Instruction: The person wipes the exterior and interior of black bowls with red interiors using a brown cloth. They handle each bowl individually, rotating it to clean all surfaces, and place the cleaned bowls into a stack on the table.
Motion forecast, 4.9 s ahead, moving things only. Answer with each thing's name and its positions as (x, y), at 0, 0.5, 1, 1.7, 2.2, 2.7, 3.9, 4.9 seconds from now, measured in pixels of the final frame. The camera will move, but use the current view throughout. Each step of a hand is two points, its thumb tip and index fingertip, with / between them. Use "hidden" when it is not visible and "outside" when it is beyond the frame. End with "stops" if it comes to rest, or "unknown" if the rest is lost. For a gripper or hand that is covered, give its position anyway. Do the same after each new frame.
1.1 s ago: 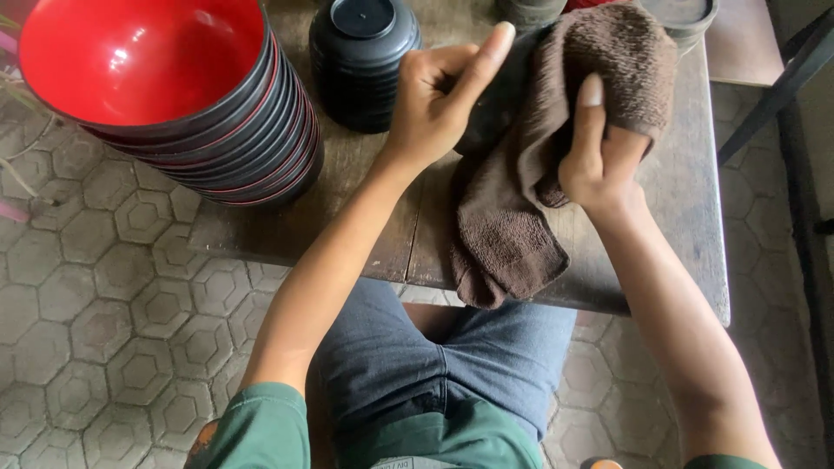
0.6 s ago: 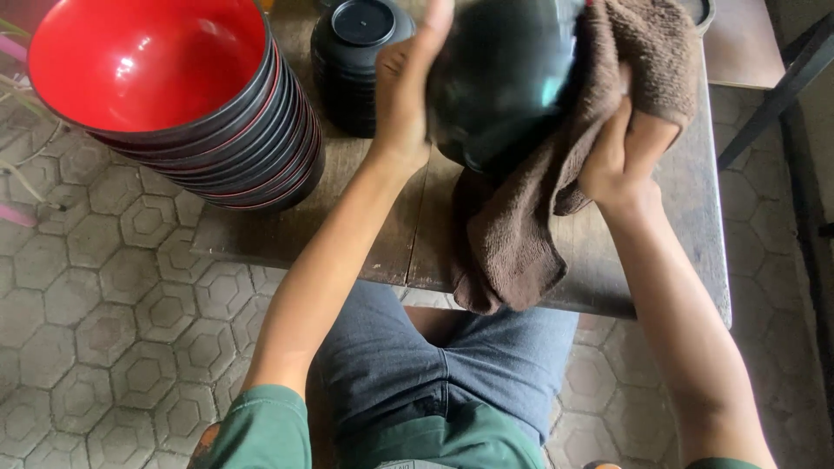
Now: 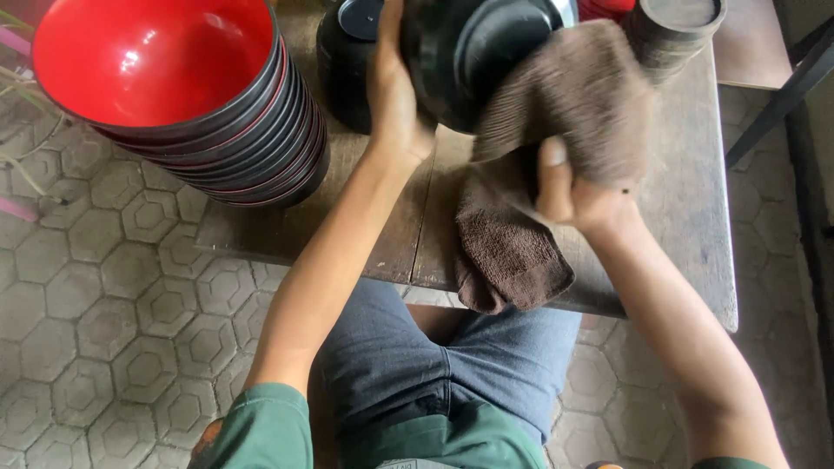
black bowl with red interior: (482, 55) (493, 33) (488, 36) (486, 49) (472, 41) (497, 51) (505, 121) (522, 65)
brown cloth: (541, 143) (527, 150) (532, 155) (536, 156) (525, 151) (535, 153) (528, 163) (576, 171)
left hand: outside/(443, 4) outside/(447, 1) outside/(426, 22) outside/(426, 40) outside/(438, 8) (436, 4)/(404, 64) (513, 71)/(492, 119) (432, 4)/(407, 68)
right hand: (552, 137)/(596, 71) (509, 156)/(547, 86) (509, 156)/(542, 102) (546, 115)/(571, 134) (527, 127)/(550, 142) (565, 124)/(560, 124) (544, 125)/(563, 153) (695, 47)/outside

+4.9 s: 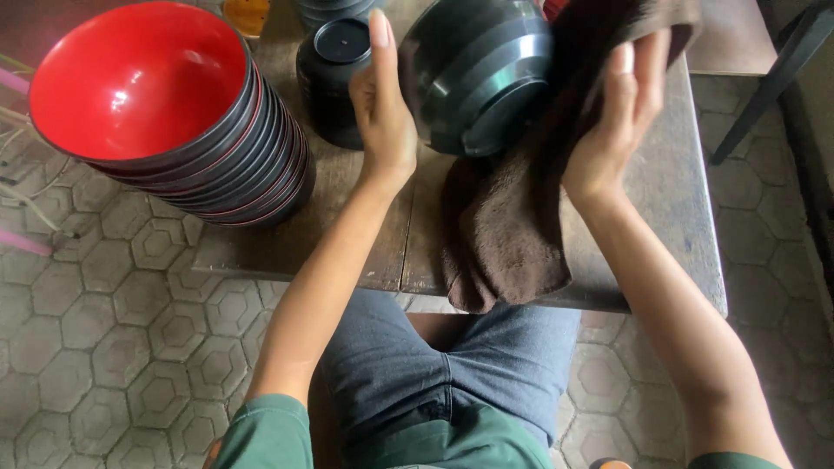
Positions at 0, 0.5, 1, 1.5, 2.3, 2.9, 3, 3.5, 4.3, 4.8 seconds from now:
black bowl with red interior: (476, 76) (444, 45) (477, 48) (479, 45) (487, 36) (509, 47) (522, 62) (529, 56) (552, 63) (504, 70)
brown cloth: (537, 169) (508, 196) (508, 214) (510, 200) (496, 203) (497, 207) (493, 205) (498, 202) (492, 212) (496, 226)
left hand: (383, 27)/(371, 87) (507, 88)/(460, 121) (518, 110)/(503, 90) (438, 43)/outside (422, 78)/(413, 8) (434, 59)/(440, 16) (448, 66)/(454, 21) (454, 71)/(456, 20) (471, 89)/(485, 28) (430, 35)/(481, 61)
right hand: (626, 46)/outside (549, 65)/(530, 54) (535, 86)/(537, 86) (582, 34)/(556, 19) (467, 141)/(481, 142) (476, 136)/(500, 167) (485, 131)/(511, 167) (502, 122)/(509, 161) (471, 143)/(466, 125) (483, 187)/(503, 202)

